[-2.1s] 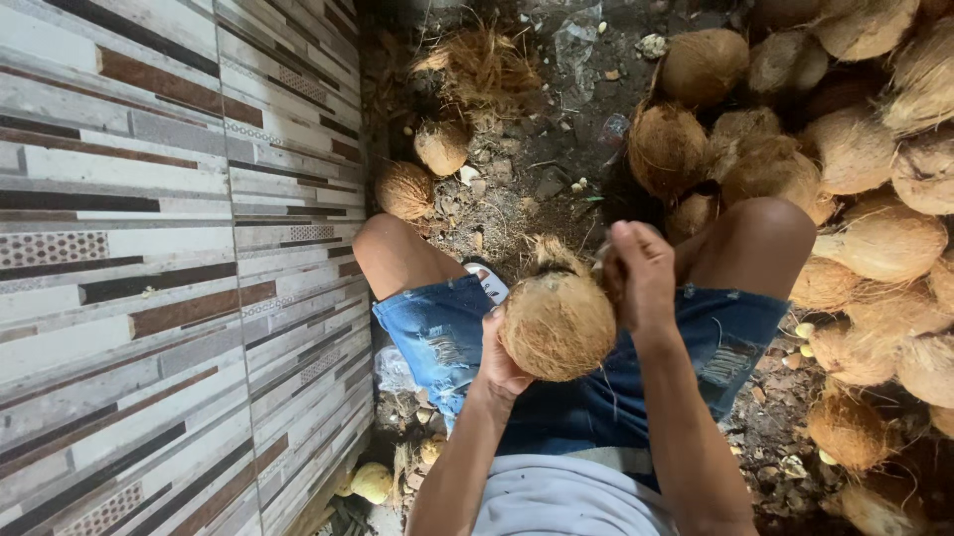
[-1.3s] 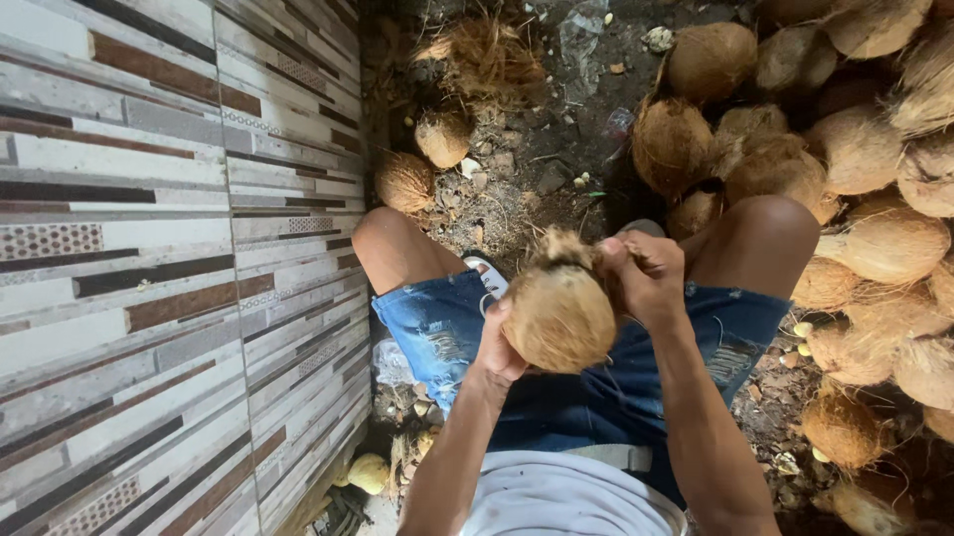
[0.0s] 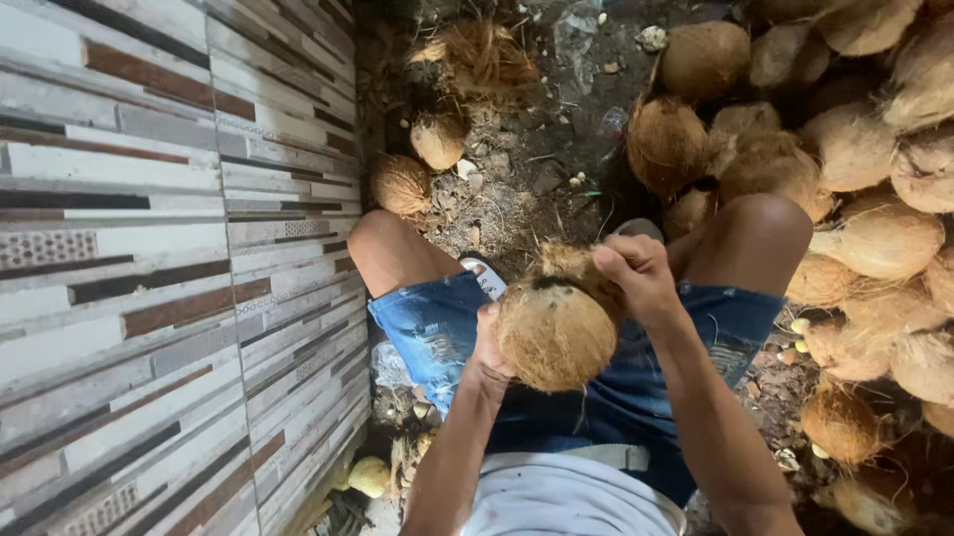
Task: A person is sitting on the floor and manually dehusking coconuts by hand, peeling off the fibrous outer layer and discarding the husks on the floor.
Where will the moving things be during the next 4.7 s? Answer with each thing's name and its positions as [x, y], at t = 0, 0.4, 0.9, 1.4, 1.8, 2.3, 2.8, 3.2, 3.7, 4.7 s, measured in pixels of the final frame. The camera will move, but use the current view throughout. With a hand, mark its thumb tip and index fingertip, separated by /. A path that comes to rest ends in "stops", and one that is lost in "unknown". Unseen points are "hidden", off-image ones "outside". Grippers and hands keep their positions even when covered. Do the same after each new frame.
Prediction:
brown fibrous coconut: [556, 333] [553, 307] [546, 300] [533, 297] [534, 297] [533, 298] [538, 296] [522, 286] [532, 297] [525, 296]
left hand: [528, 292]/[551, 272] [511, 277]/[535, 277] [504, 272]/[536, 273] [494, 274]/[527, 264] [484, 271]/[525, 263] [477, 277]/[526, 268] [481, 276]/[522, 264] [464, 275]/[511, 262] [478, 278]/[520, 265] [469, 276]/[509, 263]
right hand: [596, 257]/[620, 292] [568, 245]/[606, 278] [626, 247]/[635, 284] [550, 253]/[602, 281] [603, 245]/[606, 276] [654, 234]/[630, 274] [661, 231]/[646, 271] [623, 238]/[610, 271] [577, 281]/[589, 283] [603, 270]/[599, 286]

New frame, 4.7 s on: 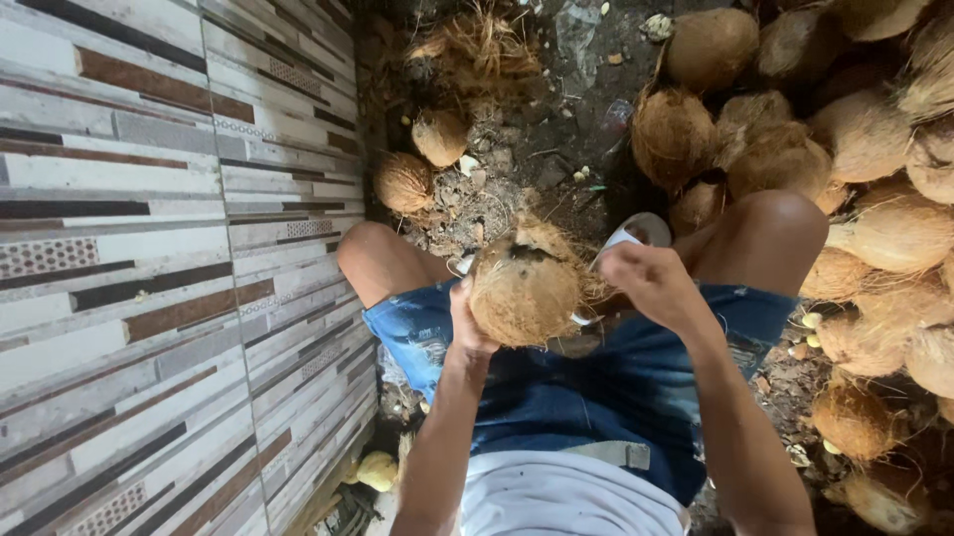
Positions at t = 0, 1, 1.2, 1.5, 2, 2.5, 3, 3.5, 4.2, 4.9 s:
brown fibrous coconut: [525, 292] [515, 265] [522, 262] [524, 259] [521, 264] [494, 242] [523, 270] [542, 269] [509, 255] [489, 235]
left hand: [467, 272]/[509, 258] [455, 265]/[500, 246] [468, 262]/[511, 244] [467, 258]/[511, 239] [489, 262]/[522, 252] [447, 254]/[495, 226] [463, 267]/[513, 247] [474, 252]/[524, 237] [449, 251]/[496, 232] [430, 248]/[464, 226]
right hand: [602, 266]/[599, 282] [579, 266]/[606, 307] [573, 275]/[609, 312] [598, 256]/[606, 276] [582, 269]/[603, 303] [605, 329]/[631, 352] [701, 215]/[705, 248] [658, 183]/[673, 204] [573, 302]/[599, 335] [646, 349]/[684, 378]

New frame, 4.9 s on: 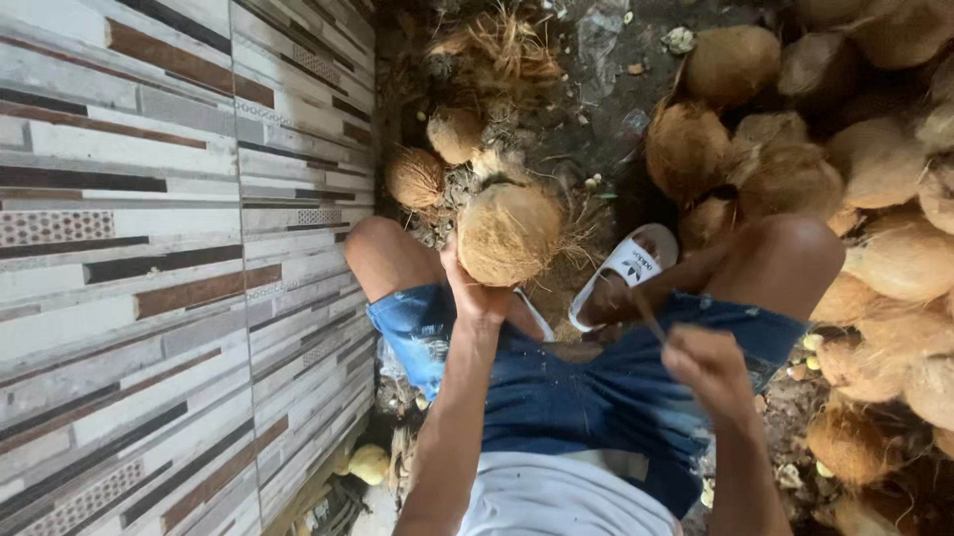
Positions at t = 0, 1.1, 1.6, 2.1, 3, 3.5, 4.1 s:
brown fibrous coconut: [508, 234] [563, 292] stops
left hand: [449, 241]/[484, 222] [513, 276]/[538, 269] [512, 277]/[539, 269] [508, 276]/[534, 270] [509, 277]/[544, 271] [514, 281]/[550, 274] [497, 273]/[553, 274]
right hand: [659, 359]/[696, 391] [596, 223]/[601, 247] [612, 219]/[602, 228] [587, 237]/[626, 267] [592, 233]/[630, 266] [611, 227]/[640, 268] [634, 217]/[644, 252]

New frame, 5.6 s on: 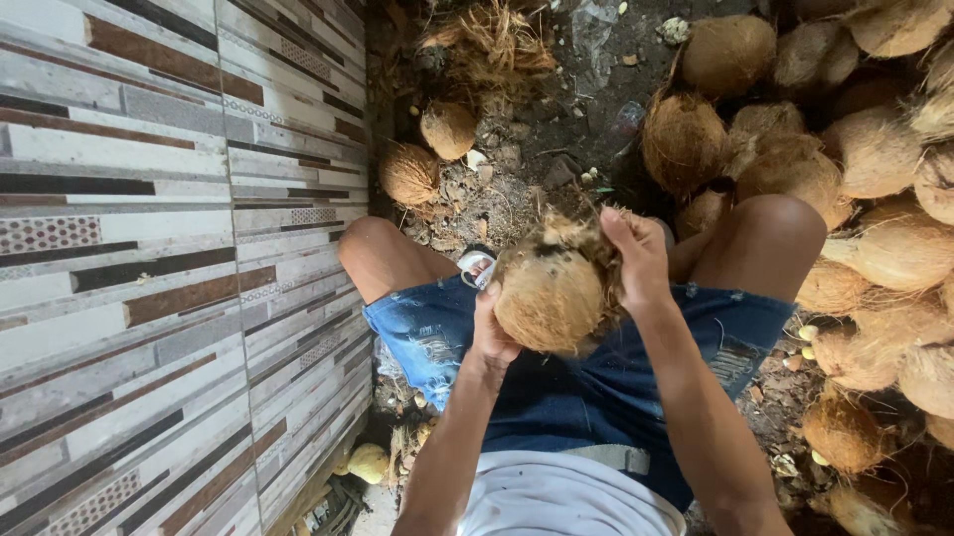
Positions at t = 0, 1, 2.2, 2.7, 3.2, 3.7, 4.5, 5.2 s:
brown fibrous coconut: [549, 299] [539, 298] [530, 296] [531, 294] [538, 287] [538, 291] [527, 281] [530, 285]
bunch of coconut husk fibers: [611, 261] [616, 268] [614, 272] [618, 254] [620, 276] [620, 246] [636, 249] [614, 282]
left hand: [493, 283]/[531, 269] [482, 284]/[523, 262] [469, 279]/[518, 262] [475, 273]/[523, 257] [486, 270]/[524, 254] [489, 281]/[521, 256] [461, 272]/[498, 258] [495, 291]/[528, 257]
right hand: [605, 216]/[619, 262] [609, 235]/[625, 281] [599, 247]/[615, 263] [576, 248]/[601, 288] [633, 247]/[633, 293] [579, 249]/[613, 293] [613, 242]/[610, 232] [620, 251]/[619, 278]

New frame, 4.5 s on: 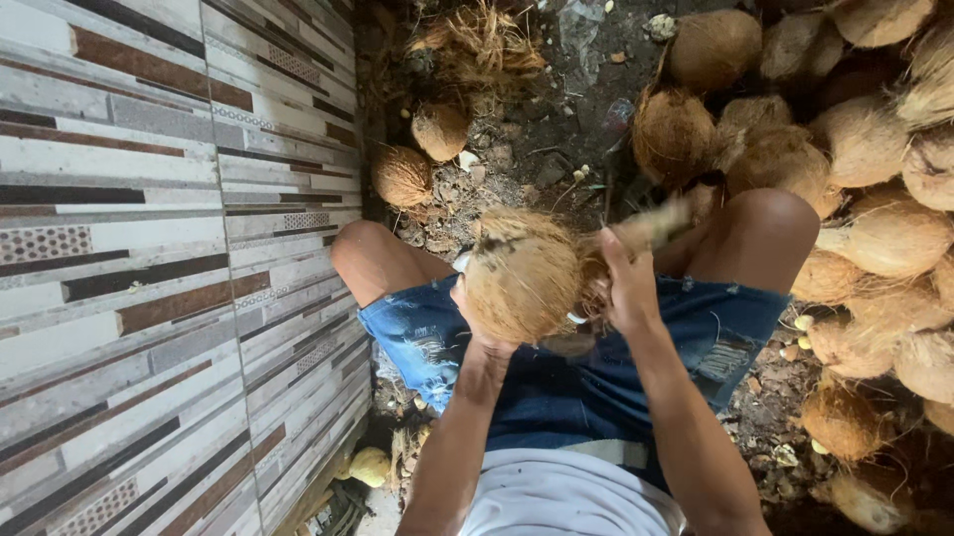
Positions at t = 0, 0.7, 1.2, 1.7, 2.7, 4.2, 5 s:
brown fibrous coconut: [522, 280] [524, 284] [516, 289] [532, 270] [532, 266] [527, 242] [519, 246]
bunch of coconut husk fibers: [629, 246] [608, 279] [630, 251] [636, 282] [635, 266] [647, 244] [631, 287]
left hand: [457, 273]/[492, 258] [489, 290]/[522, 256] [456, 277]/[494, 269] [469, 261]/[512, 259] [485, 261]/[506, 251] [484, 262]/[477, 230] [460, 255]/[499, 227]
right hand: [606, 240]/[604, 230] [613, 249]/[613, 276] [572, 286]/[582, 313] [583, 258]/[604, 297] [612, 277]/[594, 258] [584, 234]/[581, 236] [606, 229]/[575, 219]

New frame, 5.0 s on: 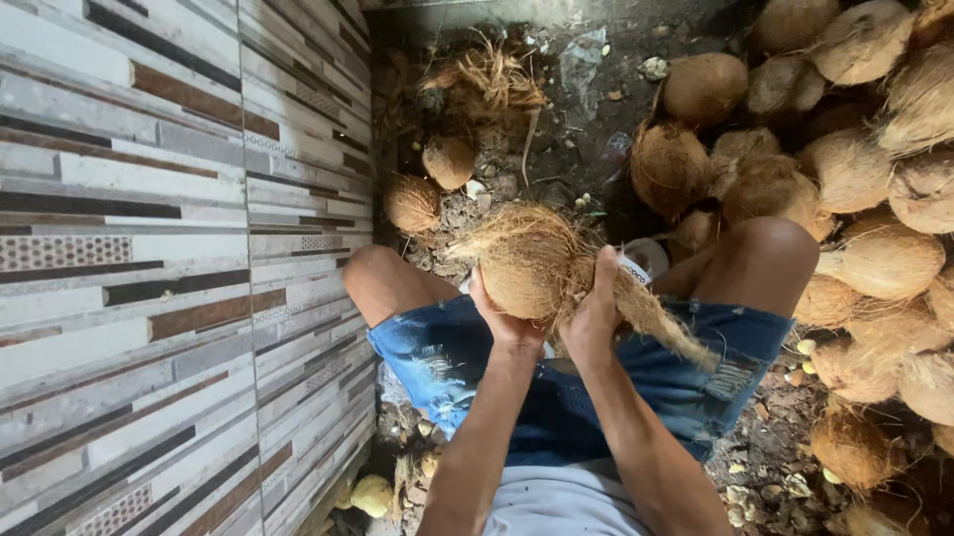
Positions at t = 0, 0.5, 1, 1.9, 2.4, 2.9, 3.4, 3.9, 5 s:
brown fibrous coconut: [526, 265] [527, 261] [516, 256] [529, 257] [525, 259] [513, 240] [516, 250] [554, 272] [501, 266]
bunch of coconut husk fibers: [634, 302] [636, 258] [631, 293] [605, 273] [579, 282] [567, 277] [637, 255] [646, 252] [586, 194]
left hand: [471, 273]/[507, 248] [485, 273]/[486, 244] [466, 266]/[490, 242] [483, 260]/[504, 244] [481, 259]/[503, 241] [476, 242]/[488, 226] [488, 252]/[469, 231] [497, 269]/[481, 233] [448, 263]/[481, 253]
right hand: [609, 246]/[579, 239] [581, 252]/[592, 260] [584, 248]/[557, 274] [588, 270]/[594, 255] [556, 310]/[578, 268] [545, 278]/[571, 302] [603, 256]/[595, 244] [611, 261]/[595, 263] [566, 199]/[564, 223]

